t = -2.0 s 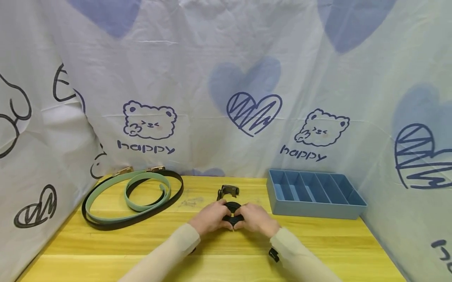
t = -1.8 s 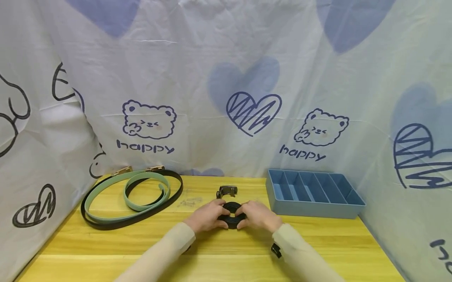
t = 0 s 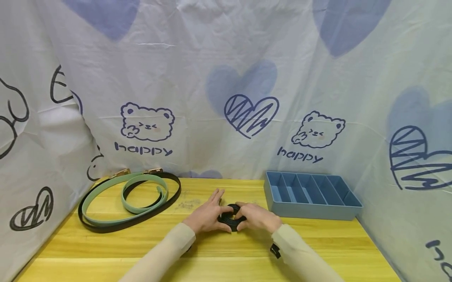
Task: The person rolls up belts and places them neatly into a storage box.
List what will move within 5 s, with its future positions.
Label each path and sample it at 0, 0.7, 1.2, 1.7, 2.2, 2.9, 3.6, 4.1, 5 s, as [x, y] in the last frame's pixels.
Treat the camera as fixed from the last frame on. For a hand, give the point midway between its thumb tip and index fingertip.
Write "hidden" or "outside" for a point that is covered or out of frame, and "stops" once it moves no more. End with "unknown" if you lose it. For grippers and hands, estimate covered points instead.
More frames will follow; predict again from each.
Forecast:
black belt with dark buckle: [232, 215] [231, 214] [232, 214] [233, 215] [234, 214] [237, 211] [236, 213] [235, 212] [257, 183]
left hand: [231, 215] [226, 213] [232, 218] [230, 222] [231, 221] [237, 212] [233, 214] [232, 204] [236, 190]
right hand: [232, 220] [232, 220] [232, 221] [234, 210] [230, 201] [236, 201] [239, 213] [236, 216] [254, 186]

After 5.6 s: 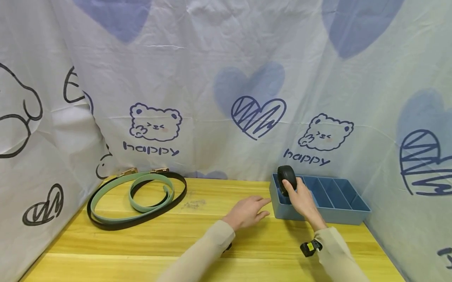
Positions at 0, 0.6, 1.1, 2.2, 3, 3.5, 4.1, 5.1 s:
black belt with dark buckle: [287, 179] [282, 187] [282, 190] [283, 188] stops
left hand: [267, 203] [275, 207] [276, 209] [276, 211] [242, 204] [218, 211] [185, 204] [165, 200]
right hand: [282, 178] [277, 181] [273, 185] [281, 180] [269, 186] [249, 203] [241, 216] [236, 216]

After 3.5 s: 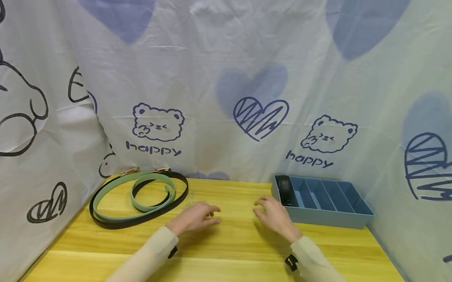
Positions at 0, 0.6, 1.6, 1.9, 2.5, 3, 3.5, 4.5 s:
green belt: [134, 197] [134, 197] [133, 197] [133, 194] [160, 190] [175, 203] [182, 209] [184, 212]
left hand: [219, 212] [186, 204] [166, 200] [165, 190] [193, 195] [208, 216] [156, 184] [128, 188]
right hand: [251, 204] [242, 217] [237, 217] [237, 218] [226, 204] [216, 218] [219, 222] [222, 226]

